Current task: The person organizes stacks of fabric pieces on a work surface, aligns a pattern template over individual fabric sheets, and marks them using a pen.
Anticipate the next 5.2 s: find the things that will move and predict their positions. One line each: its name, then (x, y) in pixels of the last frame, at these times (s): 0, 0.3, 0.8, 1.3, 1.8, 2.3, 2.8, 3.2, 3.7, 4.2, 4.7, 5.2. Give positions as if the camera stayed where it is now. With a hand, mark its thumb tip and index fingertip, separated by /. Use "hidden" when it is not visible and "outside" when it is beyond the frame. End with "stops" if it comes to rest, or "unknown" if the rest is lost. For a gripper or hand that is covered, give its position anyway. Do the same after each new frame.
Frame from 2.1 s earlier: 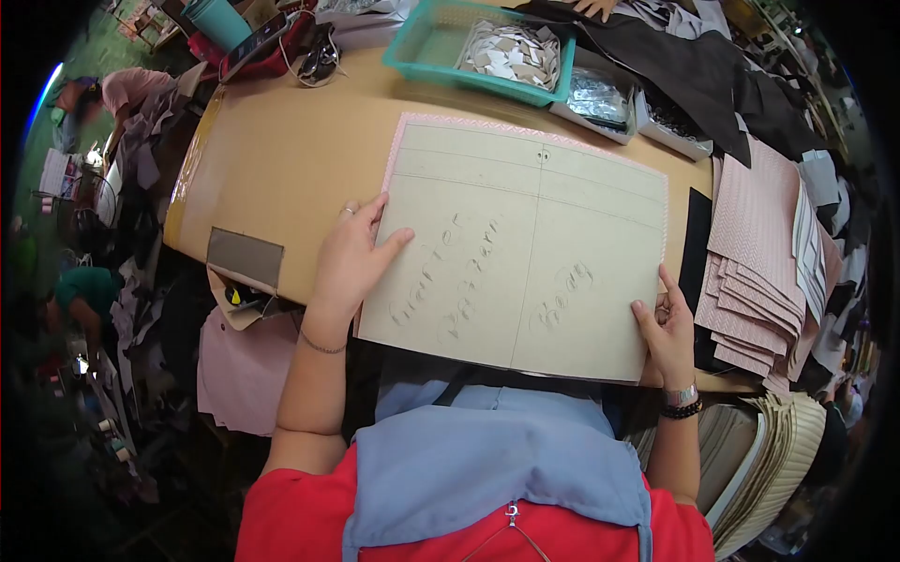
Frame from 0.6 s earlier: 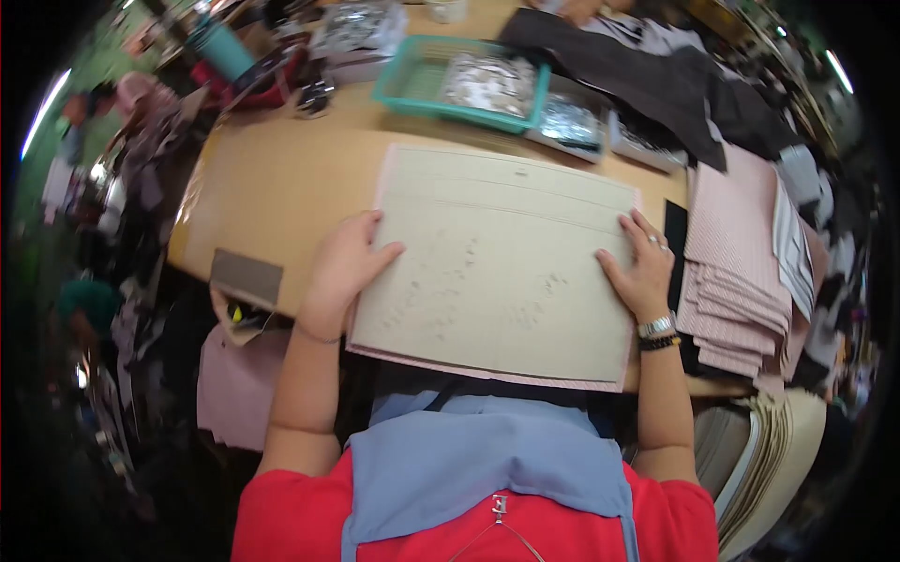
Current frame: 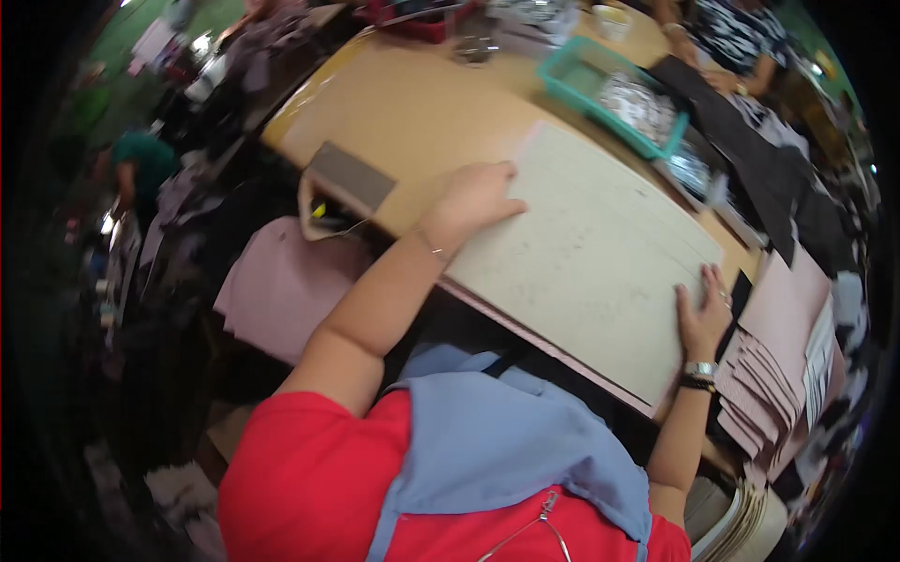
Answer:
blue ballpoint pen: hidden hidden hidden (575, 249) (626, 144) (576, 114) (573, 118) (739, 244) (752, 268) (747, 266) (737, 225) (674, 186)
left hand: (520, 207)/(509, 174) (468, 197)/(462, 175) (344, 207)/(335, 205) (550, 249)/(545, 238) (572, 243)/(574, 196) (574, 245)/(572, 197) (573, 245)/(570, 198) (589, 246)/(595, 193) (686, 313)/(710, 260) (685, 313)/(709, 260) (630, 254)/(630, 191) (604, 257)/(609, 194)
right hand: (683, 291)/(707, 268) (696, 285)/(718, 266) (721, 286)/(726, 275) (583, 291)/(605, 258) (610, 137)/(607, 132) (557, 114)/(561, 117) (552, 119)/(557, 123) (723, 228)/(723, 220) (738, 256)/(736, 257) (734, 256)/(732, 256) (716, 211)/(713, 210) (654, 186)/(656, 188)

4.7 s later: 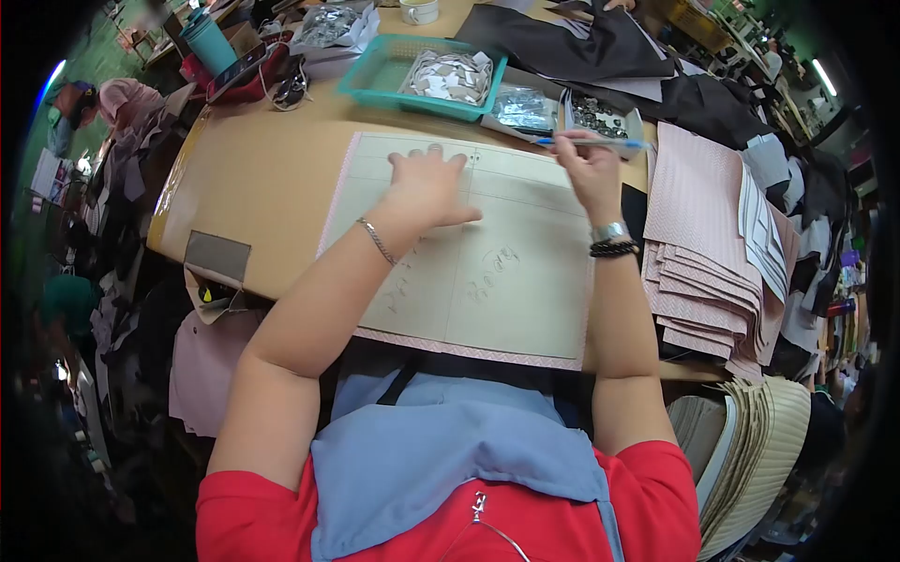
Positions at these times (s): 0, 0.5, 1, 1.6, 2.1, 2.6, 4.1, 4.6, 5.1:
blue ballpoint pen: (591, 142) (503, 135) (495, 133) (509, 136) (514, 134) (374, 268) (600, 310) (605, 353) (580, 356)
left hand: (477, 222)/(458, 161) (453, 236)/(439, 174) (453, 235)/(437, 175) (454, 236)/(437, 175) (455, 233)/(438, 172) (294, 285)/(278, 270) (406, 327)/(399, 306) (507, 327)/(515, 262) (508, 329)/(516, 264)
right hand: (559, 139)/(557, 139) (480, 145)/(486, 146) (476, 144)/(482, 145) (484, 146)/(489, 148) (490, 142)/(495, 145) (346, 290)/(342, 284) (570, 315)/(570, 315) (573, 357)/(573, 355) (551, 360)/(556, 357)

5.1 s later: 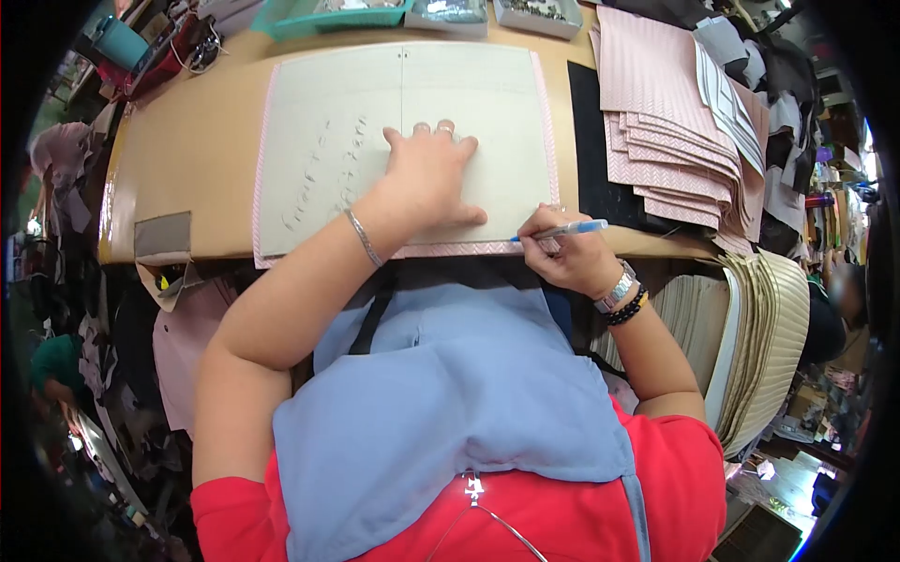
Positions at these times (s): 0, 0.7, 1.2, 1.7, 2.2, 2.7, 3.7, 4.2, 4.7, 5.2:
cardboard pattern template: (402, 140) (405, 142) (436, 176) (442, 175) (558, 38) (569, 29) (262, 82) (113, 119) (126, 106) (126, 100)
blue ballpoint pen: (560, 230) (566, 163) (612, 177) (608, 181) (729, 187) (735, 190) (653, 110) (589, 134) (486, 181) (360, 82)
pink patterned fabric sheet: (450, 250) (450, 250) (450, 250) (450, 250) (356, 162) (139, 193) (92, 225) stops
pink patterned fabric sheet: hidden hidden hidden hidden hidden hidden (648, 60) (604, 112) (508, 154) (387, 147)
left hand: (473, 217)/(466, 147) (351, 189)/(316, 131) (387, 223)/(345, 158) (323, 178)/(285, 145) (272, 157)/(264, 131) (178, 204)/(142, 198) (107, 230)/(130, 188) (61, 291)/(69, 259) (60, 283)/(71, 242) (56, 279)/(67, 236)
right hand: (528, 241)/(533, 236) (540, 155)/(550, 135) (575, 163)/(574, 152) (572, 168)/(572, 150) (678, 159)/(707, 143) (696, 163)/(719, 148) (642, 107)/(650, 93) (540, 124)/(540, 107) (457, 198)/(473, 153) (335, 110)/(342, 61)

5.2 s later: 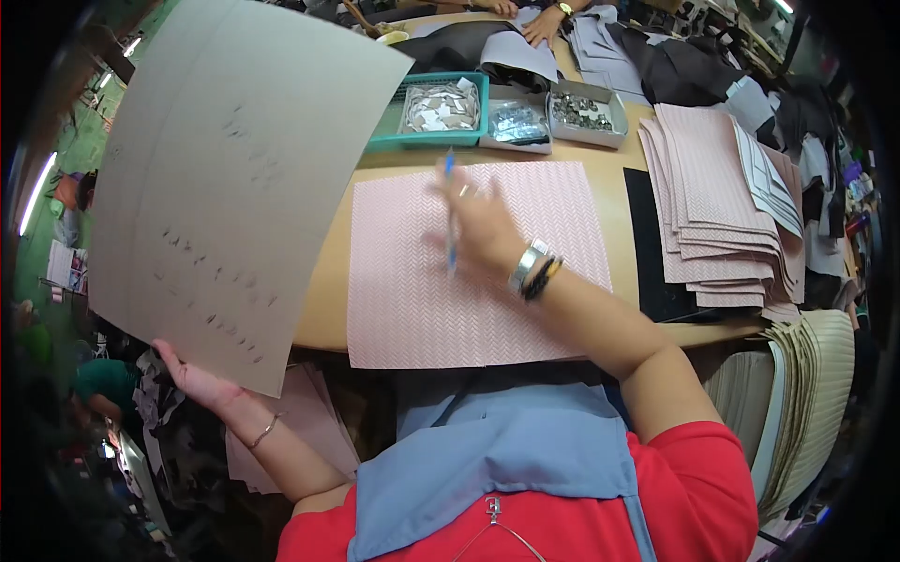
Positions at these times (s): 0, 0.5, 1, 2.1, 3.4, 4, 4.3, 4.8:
cardboard pattern template: (225, 190) (231, 187) (236, 184) (309, 173) (482, 254) (478, 256) stops
blue ballpoint pen: (451, 211) (472, 128) (528, 133) (562, 204) (592, 198) stops
pink patterned fabric sheet: (478, 267) (478, 267) (478, 267) (479, 260) (484, 351) stops
right hand: (431, 236)/(434, 189) (464, 132)/(458, 116) (511, 141)/(515, 122) (529, 229)/(551, 179) (564, 207)/(577, 175) stops

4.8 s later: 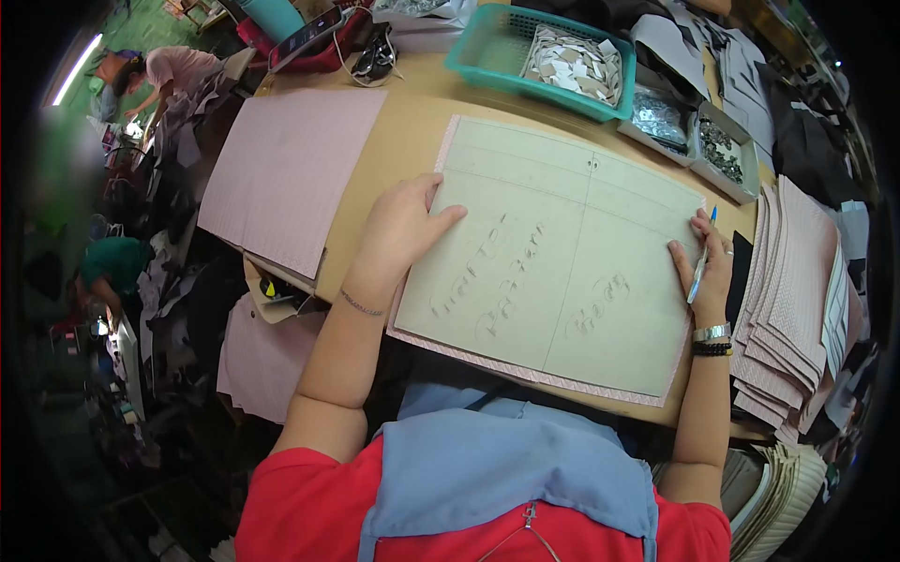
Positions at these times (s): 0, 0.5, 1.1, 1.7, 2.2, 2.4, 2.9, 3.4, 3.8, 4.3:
blue ballpoint pen: (702, 256) (702, 254) (700, 254) (680, 205) (489, 92) (487, 91) (490, 98) (743, 218) (742, 206) (739, 206)
left hand: (459, 213)/(437, 178) (452, 225)/(431, 179) (517, 249)/(493, 197) (529, 270)/(502, 198) (529, 273)/(504, 202) (528, 271)/(504, 200) (528, 273)/(502, 203) (601, 272)/(597, 179) (668, 294)/(691, 222) (667, 294)/(691, 223)
right hand: (674, 247)/(694, 220) (673, 244)/(694, 220) (669, 245)/(692, 227) (655, 183)/(650, 159) (461, 107)/(469, 106) (460, 108)/(469, 107) (462, 113)/(470, 114) (722, 202)/(718, 203) stops

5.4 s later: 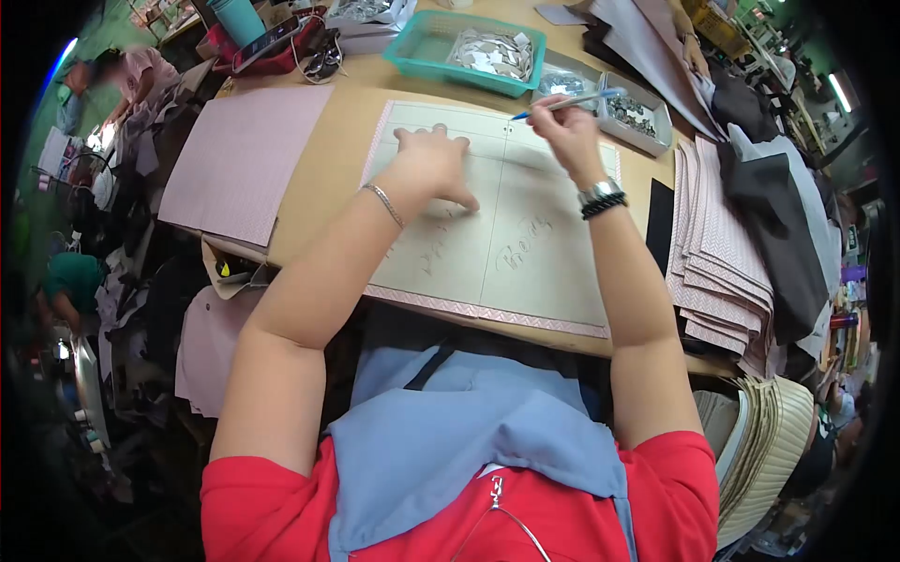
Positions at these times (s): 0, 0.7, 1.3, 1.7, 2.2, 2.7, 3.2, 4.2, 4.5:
blue ballpoint pen: (568, 103) (534, 104) (547, 104) (542, 102) (552, 125) (390, 278) (393, 281) (633, 327) (639, 314)
right hand: (534, 108)/(533, 111) (511, 115)/(517, 116) (520, 115)/(525, 117) (517, 116)/(522, 118) (536, 119)/(534, 119) (360, 289)/(354, 280) (375, 291)/(367, 282) (603, 325)/(607, 325) (610, 317)/(611, 313)

